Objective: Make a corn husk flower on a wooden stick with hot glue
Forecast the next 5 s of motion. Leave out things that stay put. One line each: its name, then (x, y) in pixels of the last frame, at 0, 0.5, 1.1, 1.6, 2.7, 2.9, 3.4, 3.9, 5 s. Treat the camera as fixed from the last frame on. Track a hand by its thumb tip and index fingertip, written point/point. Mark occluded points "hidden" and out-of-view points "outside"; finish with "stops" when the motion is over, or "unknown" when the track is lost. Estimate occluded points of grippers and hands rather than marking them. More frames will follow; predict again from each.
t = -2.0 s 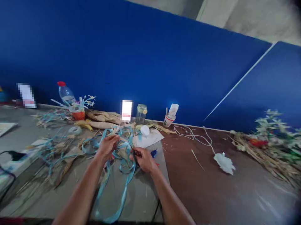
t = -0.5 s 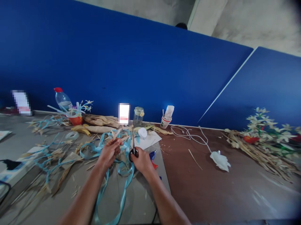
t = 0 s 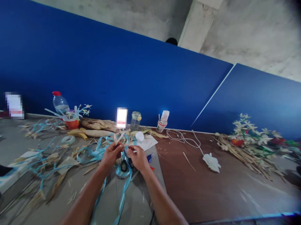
corn husk flower on a wooden stick: (118, 139) (122, 140) (127, 142) (131, 144) (130, 143) (130, 143) (126, 138) (123, 135) (134, 147)
left hand: (124, 145)/(122, 147) (121, 142)/(125, 144) (126, 146)/(124, 148) (129, 149)/(127, 150) (130, 149)/(128, 149) (130, 149)/(128, 149) (125, 144)/(123, 143) (124, 140)/(122, 140) (132, 149)/(131, 150)
right hand: (128, 150)/(127, 148) (134, 143)/(132, 145) (133, 145)/(133, 148) (133, 146)/(133, 149) (132, 146)/(133, 151) (133, 145)/(134, 150) (135, 145)/(133, 147) (134, 145)/(134, 148) (137, 143)/(137, 147)

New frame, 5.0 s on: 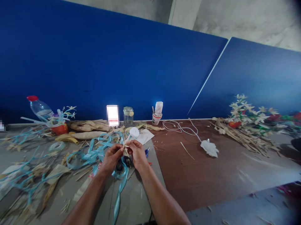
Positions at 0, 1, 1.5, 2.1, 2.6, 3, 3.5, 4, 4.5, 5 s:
corn husk flower on a wooden stick: (125, 146) (124, 148) (124, 145) (123, 144) (121, 142) (121, 143) (120, 143) (121, 142) (122, 143) (124, 144)
left hand: (124, 148)/(123, 149) (123, 149)/(123, 150) (121, 148)/(121, 148) (120, 147)/(120, 148) (119, 147)/(118, 147) (119, 147)/(118, 149) (118, 146)/(120, 147) (119, 146)/(120, 148) (120, 147)/(119, 150) (122, 148)/(122, 152)
right hand: (128, 142)/(128, 146) (129, 141)/(129, 145) (134, 139)/(133, 142) (128, 143)/(129, 147) (131, 142)/(132, 147) stops

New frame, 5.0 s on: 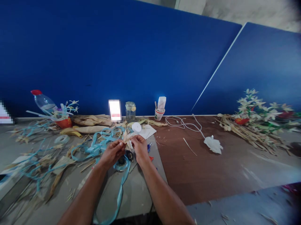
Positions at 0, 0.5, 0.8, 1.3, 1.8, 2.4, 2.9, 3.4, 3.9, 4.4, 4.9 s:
corn husk flower on a wooden stick: (126, 138) (126, 139) (126, 139) (123, 136) (127, 139) (128, 140) (127, 139) (125, 138) (121, 135) (112, 133) (107, 133)
blue hot glue gun: (149, 149) (149, 149) (149, 149) (149, 149) (149, 149) (149, 149) (149, 149) (149, 149) (149, 149) (149, 149) (142, 158)
left hand: (124, 143)/(123, 146) (123, 142)/(122, 145) (124, 142)/(123, 146) (119, 138)/(126, 140) (125, 142)/(123, 145) (126, 144)/(126, 143) (126, 144)/(125, 145) (125, 143)/(124, 144) (121, 140)/(119, 141) (112, 138)/(112, 139) (109, 138)/(108, 139)
right hand: (131, 137)/(133, 142) (131, 138)/(132, 142) (132, 138)/(133, 143) (133, 138)/(135, 142) (133, 137)/(135, 142) (133, 137)/(135, 142) (132, 137)/(133, 142) (131, 138)/(133, 143) (131, 137)/(131, 140) (128, 142)/(128, 141) (143, 166)/(146, 159)

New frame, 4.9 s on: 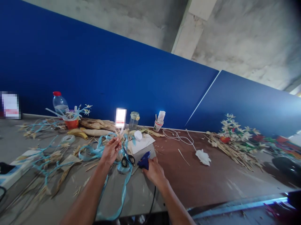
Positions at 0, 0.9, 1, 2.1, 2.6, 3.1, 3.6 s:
blue hot glue gun: (144, 161) (134, 147) stops
right hand: (145, 170)/(147, 164) (132, 153)/(133, 151) (133, 153)/(132, 151) (132, 155)/(130, 156) (134, 154)/(132, 154) stops

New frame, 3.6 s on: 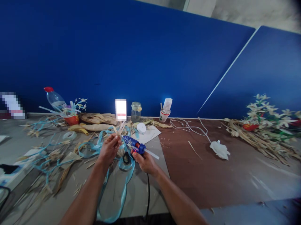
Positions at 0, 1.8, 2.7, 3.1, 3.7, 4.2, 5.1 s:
corn husk flower on a wooden stick: (119, 132) (121, 132) (121, 133) (126, 133) (129, 134) (130, 135) (129, 138)
blue hot glue gun: (135, 146) hidden (147, 155) (153, 148) stops
left hand: (120, 136)/(118, 138) (121, 136)/(119, 138) (121, 138)/(119, 139) (124, 140)/(123, 140) (127, 140)/(126, 140) (128, 141)/(126, 141) (127, 141)/(127, 142)

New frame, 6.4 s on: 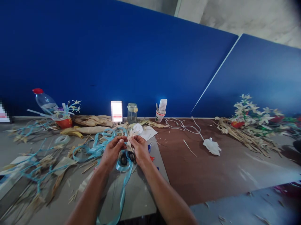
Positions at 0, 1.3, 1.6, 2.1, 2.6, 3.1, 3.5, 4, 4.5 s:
corn husk flower on a wooden stick: (129, 137) (129, 142) (129, 143) (127, 143) (129, 145) (122, 146) (125, 143) (115, 137) (115, 135)
left hand: (124, 140)/(127, 139) (126, 144)/(126, 147) (127, 145)/(127, 148) (125, 146)/(125, 145) (126, 149)/(126, 148) (123, 149)/(122, 147) (123, 147)/(122, 148) (116, 141)/(114, 143) (114, 141)/(114, 143)
right hand: (130, 138)/(132, 141) (133, 138)/(135, 141) (133, 138)/(136, 141) (140, 132)/(139, 138) (134, 138)/(136, 141) (138, 134)/(140, 141) (142, 129)/(139, 139) (138, 132)/(135, 134) (126, 150)/(126, 152)

